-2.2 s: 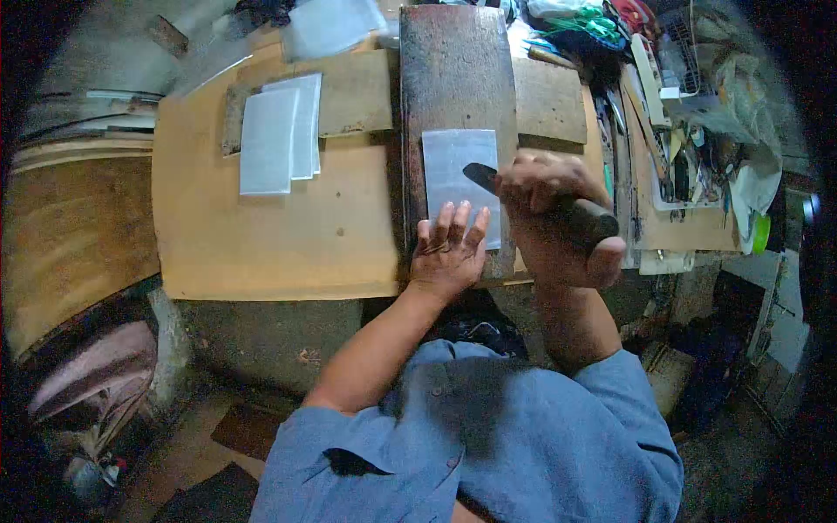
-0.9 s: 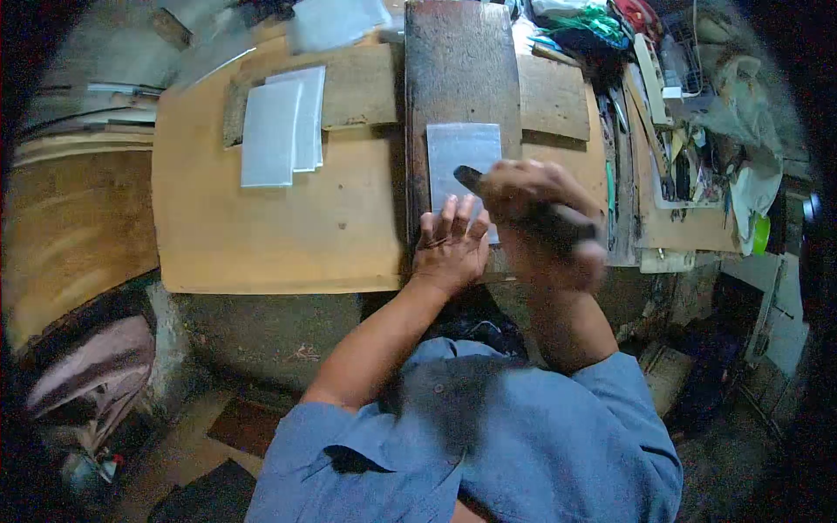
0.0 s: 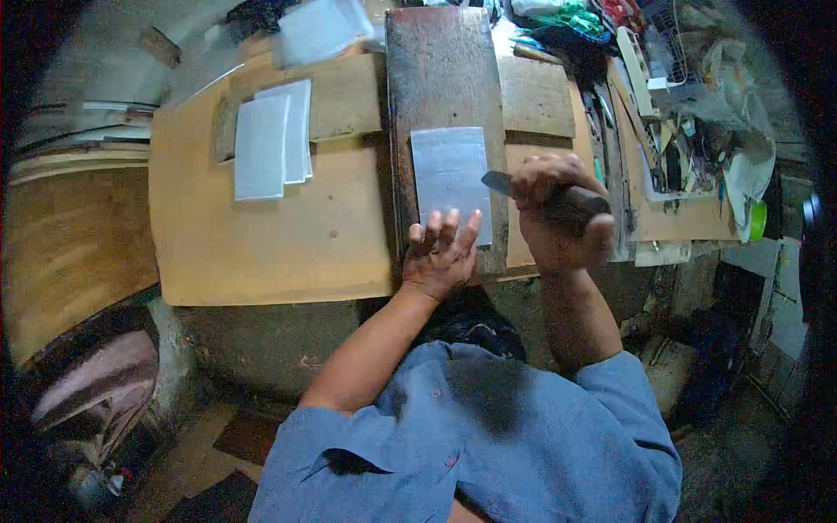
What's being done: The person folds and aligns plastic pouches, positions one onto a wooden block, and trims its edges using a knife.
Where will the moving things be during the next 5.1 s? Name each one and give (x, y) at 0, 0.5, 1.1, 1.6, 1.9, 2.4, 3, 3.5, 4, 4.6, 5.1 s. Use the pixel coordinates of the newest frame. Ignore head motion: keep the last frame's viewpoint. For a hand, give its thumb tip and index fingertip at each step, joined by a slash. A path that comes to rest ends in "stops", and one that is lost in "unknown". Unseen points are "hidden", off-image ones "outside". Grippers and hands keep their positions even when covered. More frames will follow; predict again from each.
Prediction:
knife with dark wooden handle: (541, 196) (473, 209) (524, 203) (546, 207) (540, 223) (482, 225) (530, 226) (545, 236) (491, 244) (537, 249) (547, 254)
left hand: (470, 242)/(475, 215) (471, 249)/(464, 230) (469, 240)/(474, 218) (468, 243)/(476, 218) (473, 285)/(470, 242) unknown
right hand: (615, 228)/(546, 184) (547, 245)/(463, 184) (593, 231)/(521, 183) (615, 235)/(544, 184) (624, 267)/(552, 206) (555, 261)/(482, 199) (607, 267)/(538, 215) (622, 280)/(556, 222) (577, 269)/(503, 209) (601, 275)/(524, 223) (609, 297)/(551, 242)

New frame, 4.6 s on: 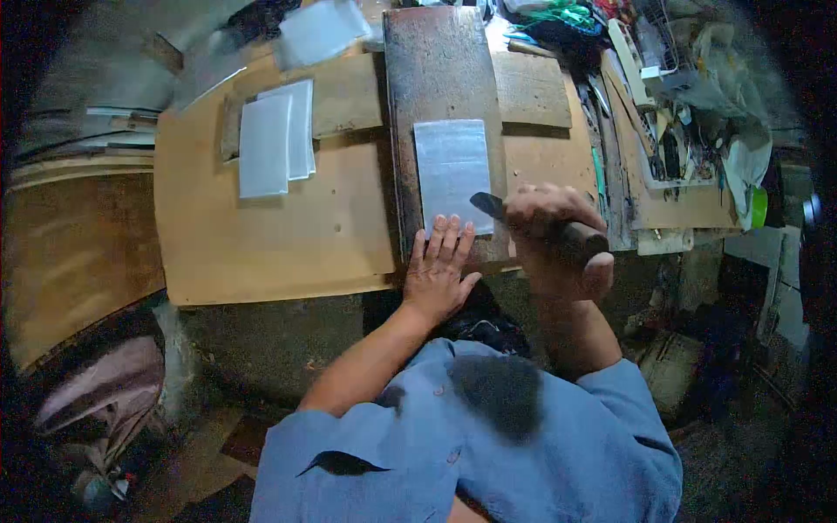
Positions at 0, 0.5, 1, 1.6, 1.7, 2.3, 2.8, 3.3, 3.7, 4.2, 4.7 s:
knife with dark wooden handle: (535, 224) (545, 227) (478, 228) (527, 231) (533, 238) (517, 250) (489, 238) (513, 236) (541, 245) (565, 245) (489, 278)
left hand: (477, 278)/(469, 229) (475, 283)/(469, 239) (473, 286)/(463, 245) (475, 282)/(469, 239) (475, 282)/(468, 237) (479, 286)/(465, 242) (477, 289)/(463, 247) (479, 286)/(467, 237) (478, 287)/(468, 237) (480, 285)/(470, 235) (433, 214)/(441, 171)
right hand: (600, 244)/(522, 200) (609, 264)/(549, 217) (544, 268)/(475, 218) (594, 263)/(531, 215) (592, 274)/(533, 225) (594, 290)/(527, 242) (550, 270)/(482, 222) (584, 261)/(518, 219) (599, 284)/(544, 231) (633, 287)/(574, 233) (578, 327)/(498, 281)

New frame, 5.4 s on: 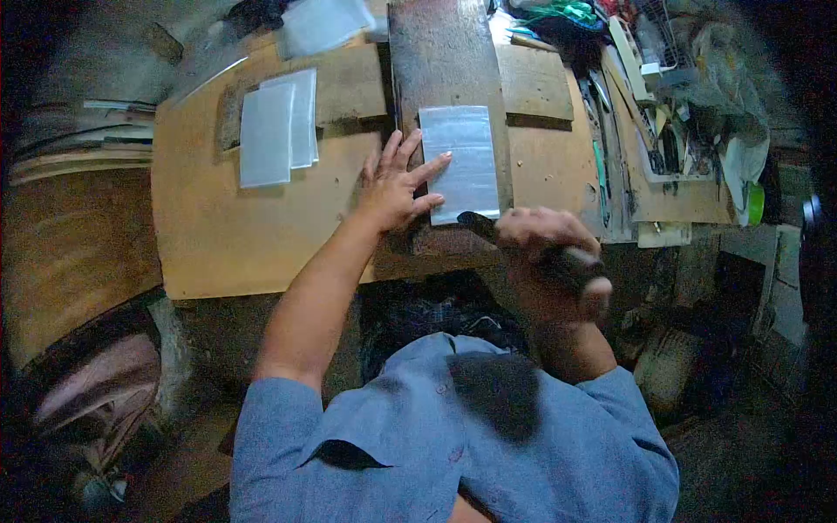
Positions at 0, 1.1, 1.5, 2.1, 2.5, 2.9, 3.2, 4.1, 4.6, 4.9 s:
knife with dark wooden handle: (526, 247) (566, 238) (565, 209) (573, 194) (518, 176) (497, 104) (484, 77) (572, 185) (582, 127) (513, 103)
right hand: (622, 284)/(525, 238) (637, 270)/(566, 226) (655, 245)/(590, 206) (659, 238)/(592, 193) (581, 201)/(525, 184) (587, 122)/(501, 95) (571, 85)/(481, 53) (652, 226)/(590, 178) (655, 156)/(582, 106) (594, 120)/(509, 82)

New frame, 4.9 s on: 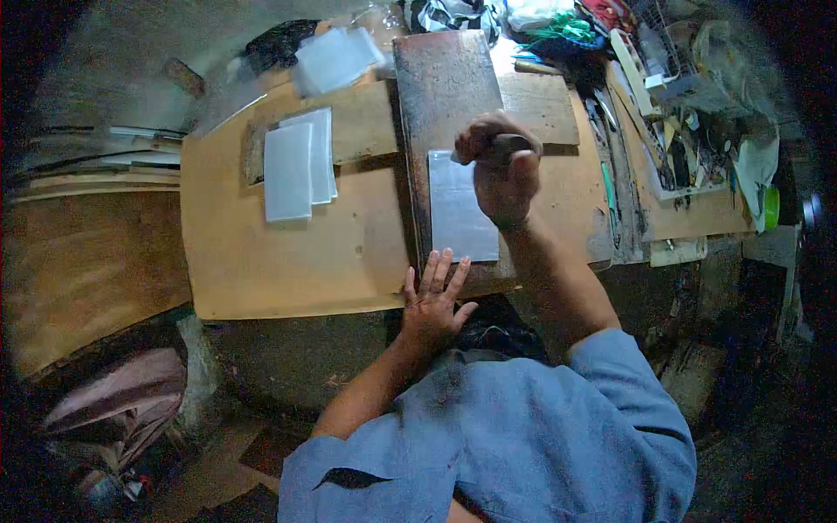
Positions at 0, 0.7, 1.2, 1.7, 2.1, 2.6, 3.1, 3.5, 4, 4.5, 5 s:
knife with dark wooden handle: (490, 154) (543, 150) (609, 246) (624, 253) (612, 273) (639, 234) (579, 146) (542, 150) (533, 144) hidden hidden
translucent plastic pouch: (463, 207) (467, 205) (470, 211) (465, 224) (318, 151) (291, 168) stops
left hand: (473, 306)/(465, 261) (476, 304)/(467, 261) (466, 278)/(475, 245) (452, 278)/(459, 268) (269, 213)/(263, 207) (281, 236)/(255, 228) (277, 229)/(256, 221) (280, 228)/(254, 223) stops
right hand: (566, 164)/(490, 131) (597, 159)/(543, 127) (655, 259)/(617, 230) (668, 270)/(635, 236) (674, 289)/(640, 253) (650, 216)/(646, 212) (602, 165)/(611, 163) (548, 188)/(560, 187) (549, 166)/(562, 168) (342, 71)/(338, 55) (321, 50)/(305, 42)

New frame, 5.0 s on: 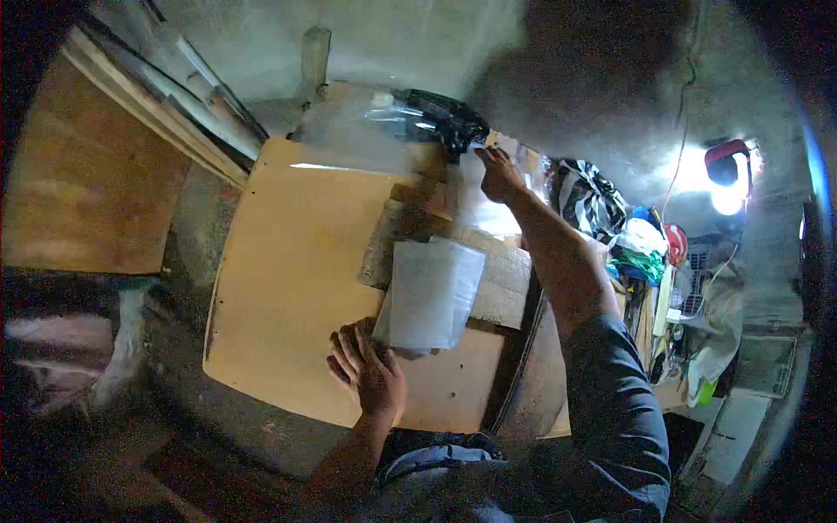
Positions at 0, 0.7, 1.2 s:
translucent plastic pouch: (484, 194) (520, 188) (580, 357)
right hand: (489, 173)/(477, 148) (547, 180)/(552, 161) (612, 377)/(614, 358)

